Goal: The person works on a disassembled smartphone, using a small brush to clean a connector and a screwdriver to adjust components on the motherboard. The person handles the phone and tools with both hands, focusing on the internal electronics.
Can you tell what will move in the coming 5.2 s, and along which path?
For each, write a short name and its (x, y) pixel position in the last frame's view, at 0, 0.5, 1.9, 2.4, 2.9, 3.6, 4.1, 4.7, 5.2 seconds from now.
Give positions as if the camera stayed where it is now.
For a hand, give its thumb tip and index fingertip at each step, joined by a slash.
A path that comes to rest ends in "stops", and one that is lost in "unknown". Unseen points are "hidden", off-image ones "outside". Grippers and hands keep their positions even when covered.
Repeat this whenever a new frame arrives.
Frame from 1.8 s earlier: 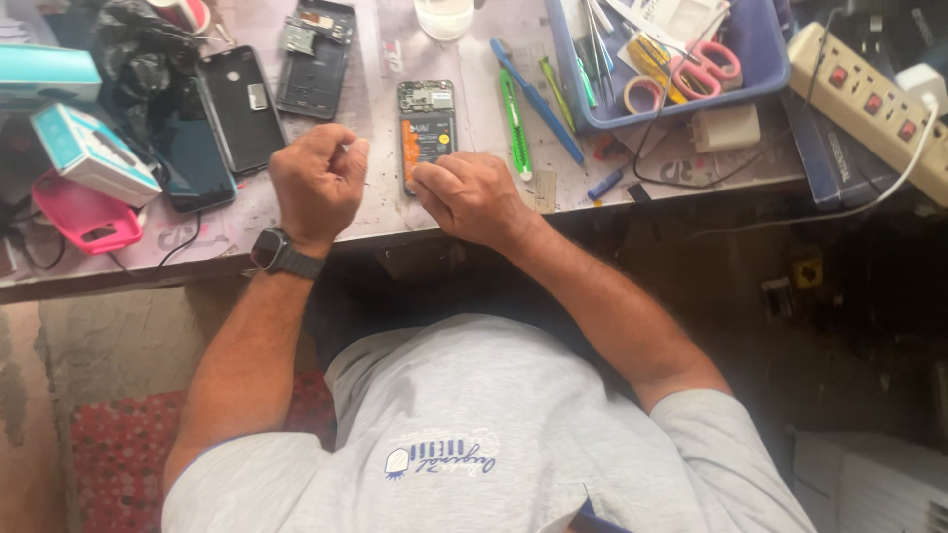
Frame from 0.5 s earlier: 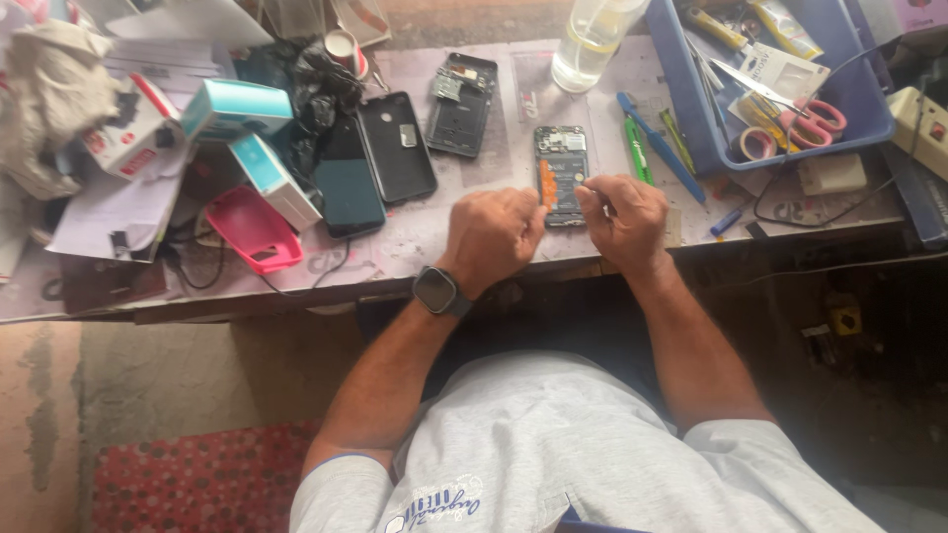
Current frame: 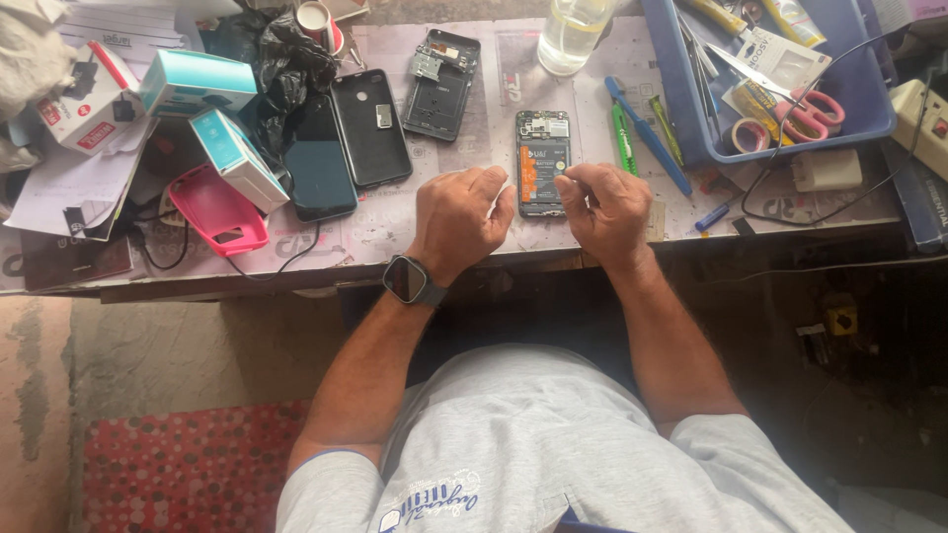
small lime-green precision screwdriver: (667, 130) (667, 130) (667, 130) (667, 130) (667, 130) (648, 110) (630, 91) (584, 128) (606, 84)
right hand: (556, 176)/(571, 174) (559, 178)/(572, 177) (558, 181)/(571, 179) (663, 129)/(684, 128) (686, 124)/(686, 132) (643, 89)/(646, 79) (647, 78)/(644, 63) (577, 138)/(592, 127) (594, 65)/(594, 73)

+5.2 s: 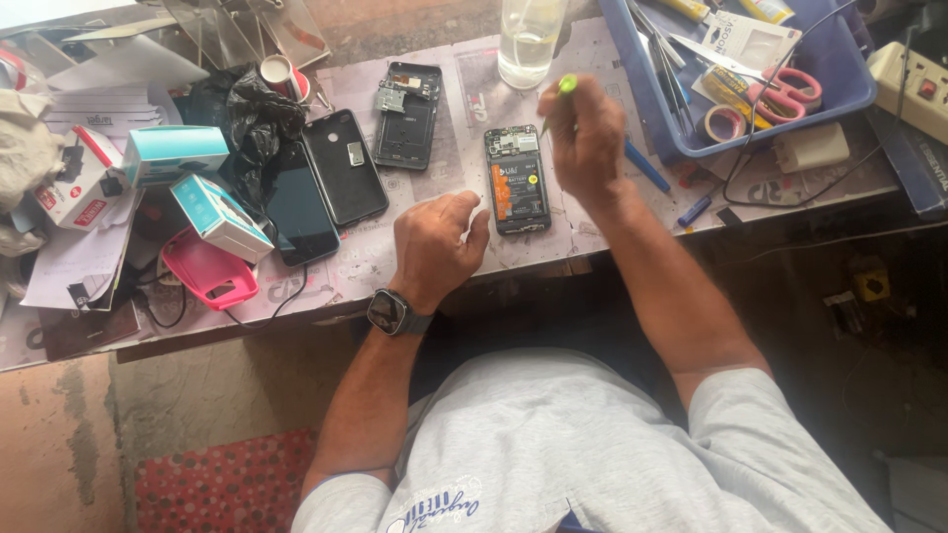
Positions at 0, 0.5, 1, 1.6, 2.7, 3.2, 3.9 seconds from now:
left hand: (486, 212)/(476, 202) (485, 210)/(475, 199) (483, 211)/(474, 200) (485, 212)/(475, 201) (388, 69)/(376, 60) (404, 59)/(396, 37) (400, 43)/(398, 47)
right hand: (542, 85)/(546, 91) (537, 115)/(543, 114) (541, 116)/(547, 113) (546, 113)/(547, 112) (542, 97)/(545, 103) (539, 102)/(544, 105) (542, 105)/(548, 109)

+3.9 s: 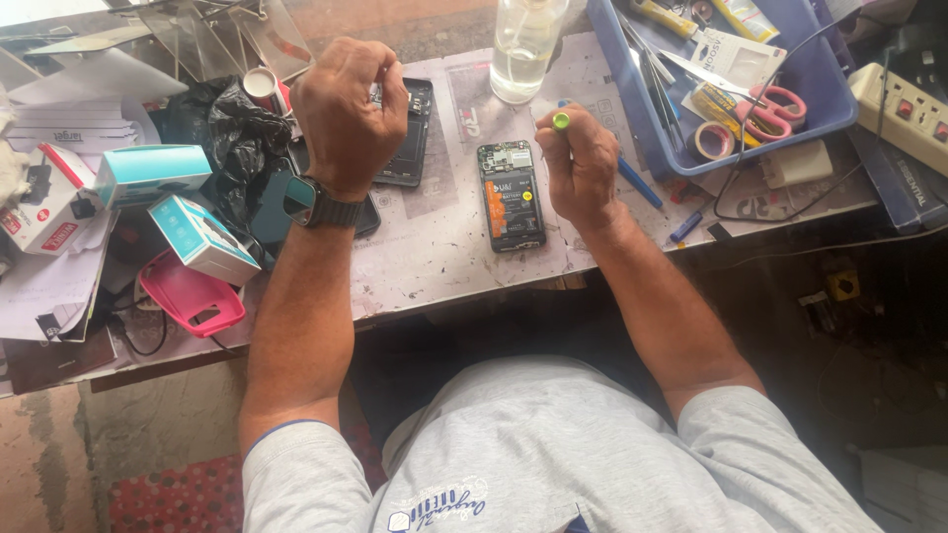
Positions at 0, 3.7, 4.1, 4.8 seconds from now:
small lime-green precision screwdriver: (560, 123) (446, 107) (457, 83) (471, 67)
left hand: (393, 62)/(391, 67) (403, 118)/(391, 125) (439, 136)/(429, 115) (442, 127)/(432, 121)
right hand: (539, 127)/(545, 130) (486, 75)/(510, 114) (485, 61)/(495, 50) (463, 73)/(485, 28)

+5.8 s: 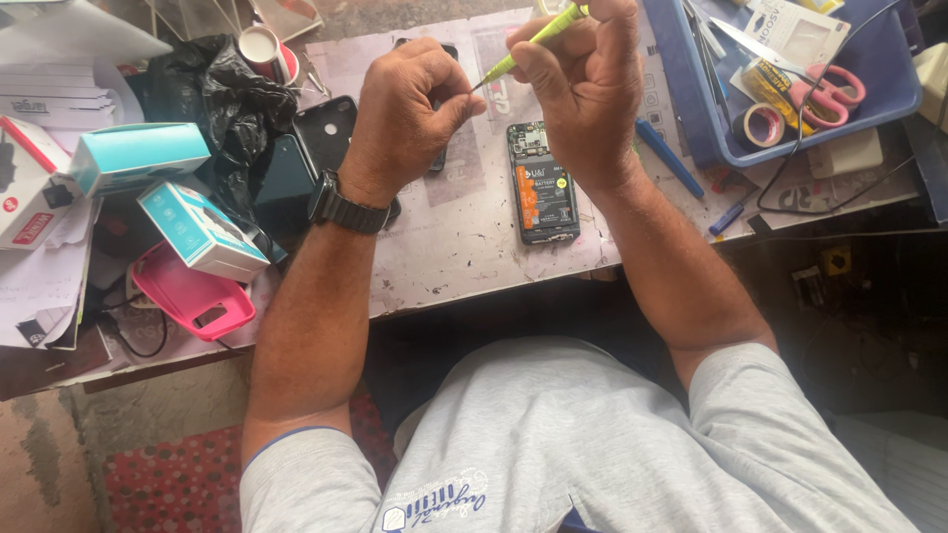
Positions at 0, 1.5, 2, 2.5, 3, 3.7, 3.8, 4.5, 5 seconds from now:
small lime-green precision screwdriver: (533, 43) (587, 235) (584, 233) (583, 232) (569, 231) hidden hidden hidden hidden
left hand: (487, 105)/(464, 101) (540, 231)/(519, 193) unknown
right hand: (524, 49)/outside (570, 245)/(600, 219) (570, 242)/(597, 218) (569, 242)/(598, 216) (563, 236)/(567, 213) stops

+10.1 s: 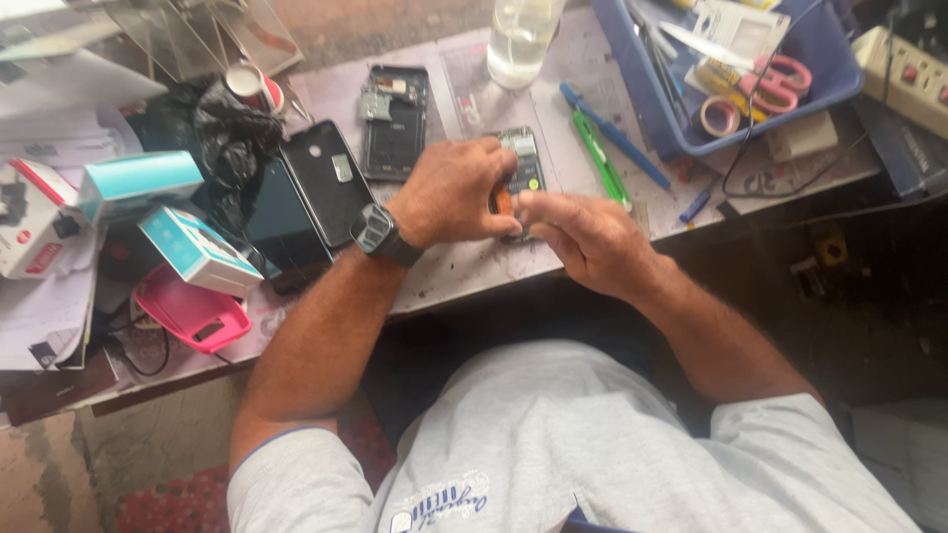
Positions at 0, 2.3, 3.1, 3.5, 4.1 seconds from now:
small lime-green precision screwdriver: hidden hidden (860, 417) (885, 383) (918, 400)
right hand: (530, 236)/(525, 204) (820, 500)/(842, 527) (747, 492)/outside (743, 438)/(789, 523) (778, 482)/(806, 523)

